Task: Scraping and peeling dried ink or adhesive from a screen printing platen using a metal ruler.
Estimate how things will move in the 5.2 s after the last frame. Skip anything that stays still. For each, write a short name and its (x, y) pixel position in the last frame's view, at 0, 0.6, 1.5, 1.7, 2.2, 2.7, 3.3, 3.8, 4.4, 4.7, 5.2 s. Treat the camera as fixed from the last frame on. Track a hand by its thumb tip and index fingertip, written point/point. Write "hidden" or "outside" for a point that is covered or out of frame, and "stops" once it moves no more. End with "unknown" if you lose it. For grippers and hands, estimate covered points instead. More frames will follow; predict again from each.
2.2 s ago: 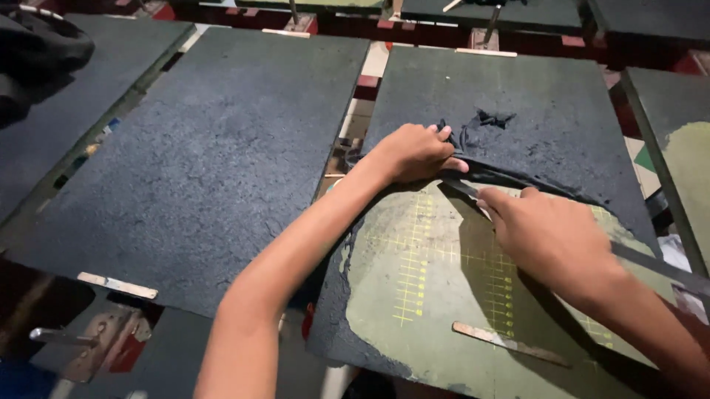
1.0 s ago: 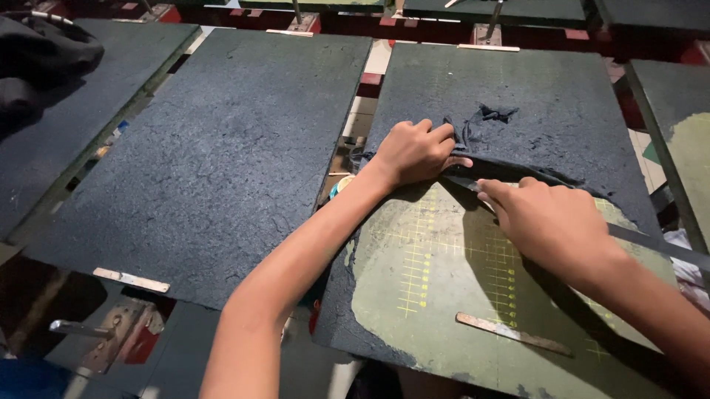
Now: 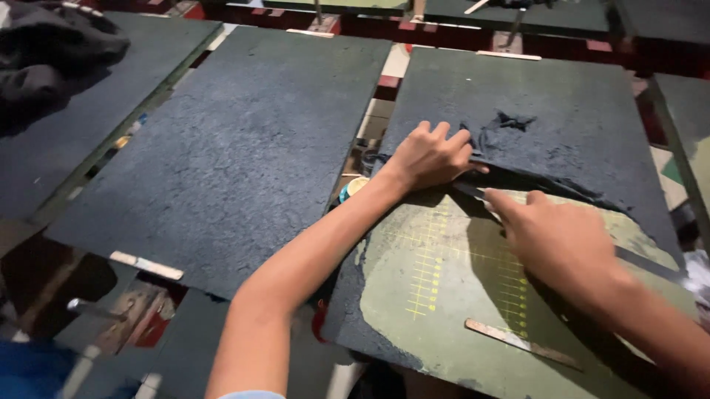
long metal ruler: (593, 243) (627, 225) (598, 232) (607, 237) (662, 229) (620, 245) (684, 208) (622, 199) (617, 183) (619, 181) (618, 191)
peeled strip of dark dried adhesive: (488, 172) (486, 172) (484, 171) (483, 171) (484, 170) (488, 172) (486, 169) (486, 168) (489, 167) (499, 166) (504, 167)
left hand: (490, 168)/(450, 157) (477, 148)/(448, 157) (487, 169)/(448, 159) (487, 171)/(446, 159) (487, 169)/(446, 158) (487, 163)/(459, 152) (478, 161)/(434, 153) (469, 160)/(438, 157) (482, 102)/(453, 113) (544, 174)/(500, 151) (545, 177)/(520, 167)
right hand: (508, 217)/(492, 197) (562, 211)/(548, 209) (494, 213)/(488, 192) (501, 209)/(495, 194) (561, 213)/(562, 214) (507, 213)/(498, 192) (578, 213)/(600, 180) (564, 188)/(553, 180) (548, 178)/(554, 178) (544, 177)/(554, 175) (549, 179)/(550, 168)

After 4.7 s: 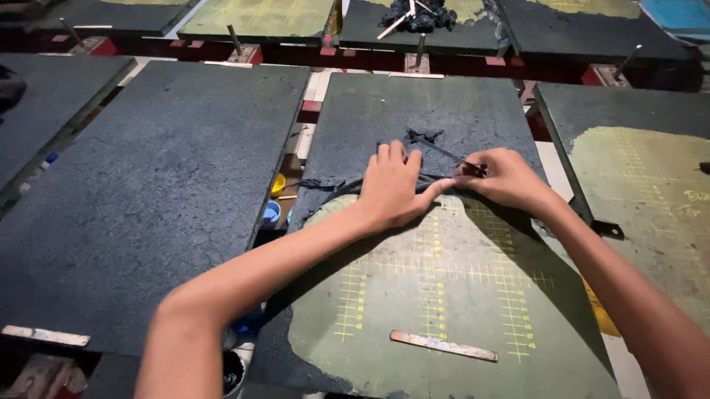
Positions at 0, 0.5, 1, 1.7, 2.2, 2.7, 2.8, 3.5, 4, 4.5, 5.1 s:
long metal ruler: (510, 184) (513, 192) (523, 192) (495, 174) (545, 227) (528, 248) (534, 248) (560, 256) (607, 244) (603, 254) (664, 262)
peeled strip of dark dried adhesive: (413, 181) (419, 180) (428, 173) (425, 167) (423, 164) (425, 174) (424, 175) (425, 175) (425, 173) (433, 176) (438, 186)
left hand: (448, 185)/(411, 167) (454, 186)/(434, 179) (450, 167)/(430, 174) (445, 158)/(424, 178) (450, 157)/(419, 171) (451, 157)/(419, 166) (450, 156)/(418, 166) (448, 145)/(420, 165) (443, 141)/(421, 167) (453, 146)/(425, 168) (480, 144)/(439, 131)
right hand: (451, 187)/(461, 183) (458, 187)/(458, 177) (454, 192)/(458, 173) (449, 149)/(458, 158) (457, 194)/(466, 184) (444, 227)/(437, 212) (445, 224)/(439, 211) (465, 221)/(459, 211) (525, 213)/(530, 213) (515, 229)/(533, 239) (561, 243)/(558, 256)

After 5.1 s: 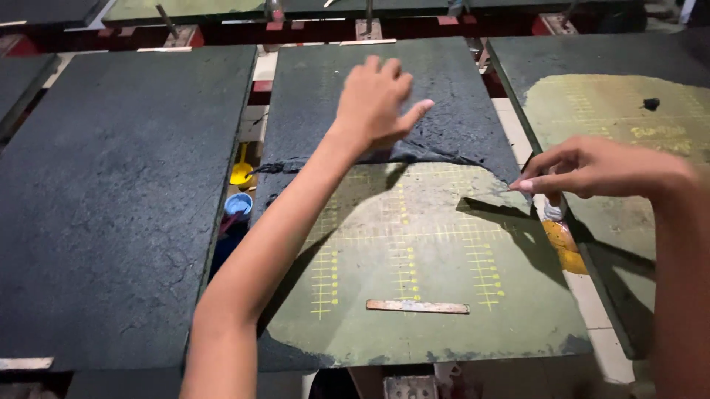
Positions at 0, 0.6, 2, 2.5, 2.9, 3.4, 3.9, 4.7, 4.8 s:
long metal ruler: (610, 195) (620, 184) (628, 182) (623, 184) (584, 184) (580, 189) (565, 193) (565, 183) (577, 181)
peeled strip of dark dried adhesive: (399, 153) (402, 153) (402, 151) (397, 151) (397, 146) (386, 148) (382, 148) stops
left hand: (434, 104)/(393, 96) (490, 178)/(458, 153) (501, 132)/(449, 138) (483, 158)/(444, 150) (468, 154)/(448, 152) (476, 155)/(444, 150) (477, 153)/(440, 148) (481, 148)/(437, 140) (485, 143)/(439, 137)
right hand: (518, 192)/(517, 205) (527, 187)/(520, 197) (528, 188)/(522, 198) (526, 188)/(522, 196) (474, 191)/(464, 182) (468, 187)/(469, 181) (456, 181)/(453, 176) (473, 178)/(472, 177) (484, 177)/(494, 176)

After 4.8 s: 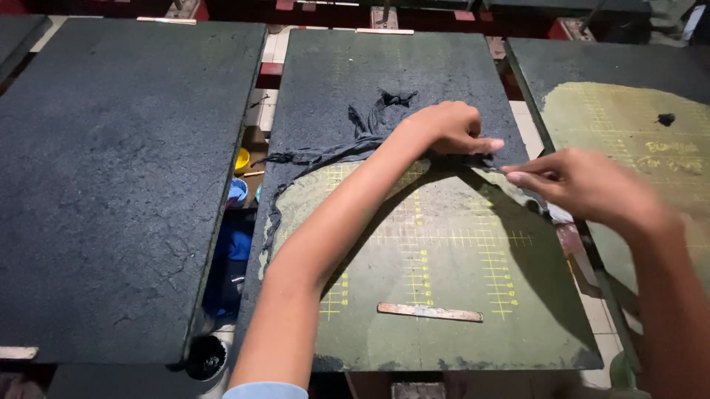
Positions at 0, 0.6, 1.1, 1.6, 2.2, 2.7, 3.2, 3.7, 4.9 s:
long metal ruler: (605, 194) (646, 194) (635, 193) (581, 204) (621, 201) (617, 206) (615, 208) (623, 206) (614, 203)
left hand: (505, 147)/(459, 136) (465, 176)/(437, 140) (440, 154)/(432, 146) (440, 154)/(434, 147) (447, 149)/(437, 145) (453, 180)/(454, 151) (454, 159)/(441, 153) (452, 151)/(449, 142) (459, 149)/(450, 151)
right hand: (507, 182)/(514, 182) (544, 192)/(530, 195) (538, 190)/(522, 188) (475, 194)/(465, 183) (518, 186)/(518, 183) (519, 205)/(507, 205) (523, 203)/(510, 204) (522, 203)/(510, 201) (498, 194)/(487, 184)

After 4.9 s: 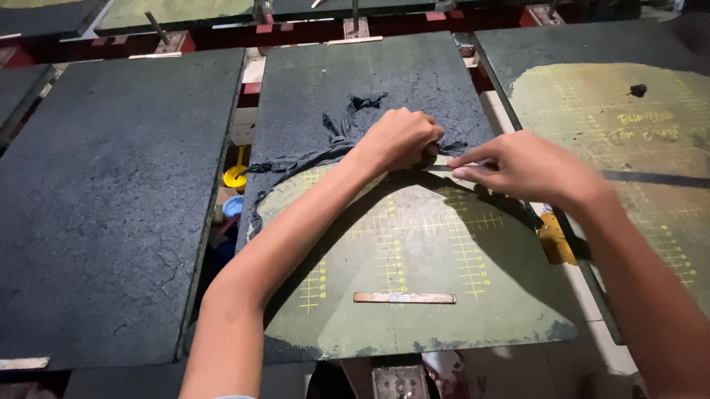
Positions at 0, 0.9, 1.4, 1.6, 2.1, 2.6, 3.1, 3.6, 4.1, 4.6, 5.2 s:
long metal ruler: (566, 174) (588, 173) (548, 178) (524, 186) (475, 194) (478, 199) (476, 197) (476, 198) (480, 199) (461, 198) (447, 204)
peeled strip of dark dried adhesive: (377, 147) (370, 150) (367, 148) (366, 147) (357, 146) (360, 153) (359, 148) (348, 149) (355, 152) (350, 153) (347, 153)
left hand: (429, 141)/(421, 144) (440, 100)/(420, 137) (381, 153)/(370, 143) (383, 149)/(366, 147) (369, 152)/(373, 130) (364, 154)/(350, 150) (363, 139)/(343, 145) (343, 121)/(360, 92) (332, 180)/(316, 146) (319, 160)/(306, 153) (322, 157)/(310, 154)
right hand: (457, 178)/(450, 170) (489, 168)/(493, 169) (457, 177)/(452, 171) (426, 182)/(418, 173) (401, 189)/(396, 179) (404, 197)/(397, 181) (405, 196)/(398, 180) (404, 194)/(394, 177) (401, 192)/(396, 182) (379, 194)/(372, 183) (372, 189)/(364, 182)

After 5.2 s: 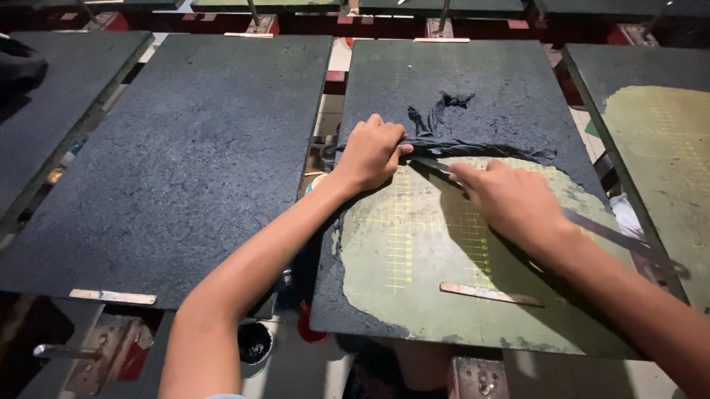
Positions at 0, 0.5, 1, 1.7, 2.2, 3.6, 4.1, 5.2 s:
long metal ruler: (546, 208) (533, 216) (561, 205) (560, 195) (555, 191) (550, 150) (513, 141) (515, 163)
peeled strip of dark dried adhesive: (435, 147) (433, 147) (434, 146) (434, 146) (433, 146) (449, 147) stops
left hand: (408, 148)/(396, 144) (407, 147)/(397, 141) (404, 144)/(397, 139) (404, 138)/(393, 141) (409, 142)/(394, 139) (433, 173)/(438, 125) (431, 159)/(430, 140) (416, 154)/(420, 143)
right hand: (467, 184)/(456, 177) (447, 193)/(437, 184) (474, 174)/(475, 177) (463, 171)/(459, 161) (459, 172)/(455, 167) (482, 150)/(493, 109) (457, 153)/(459, 145) (472, 152)/(468, 141)

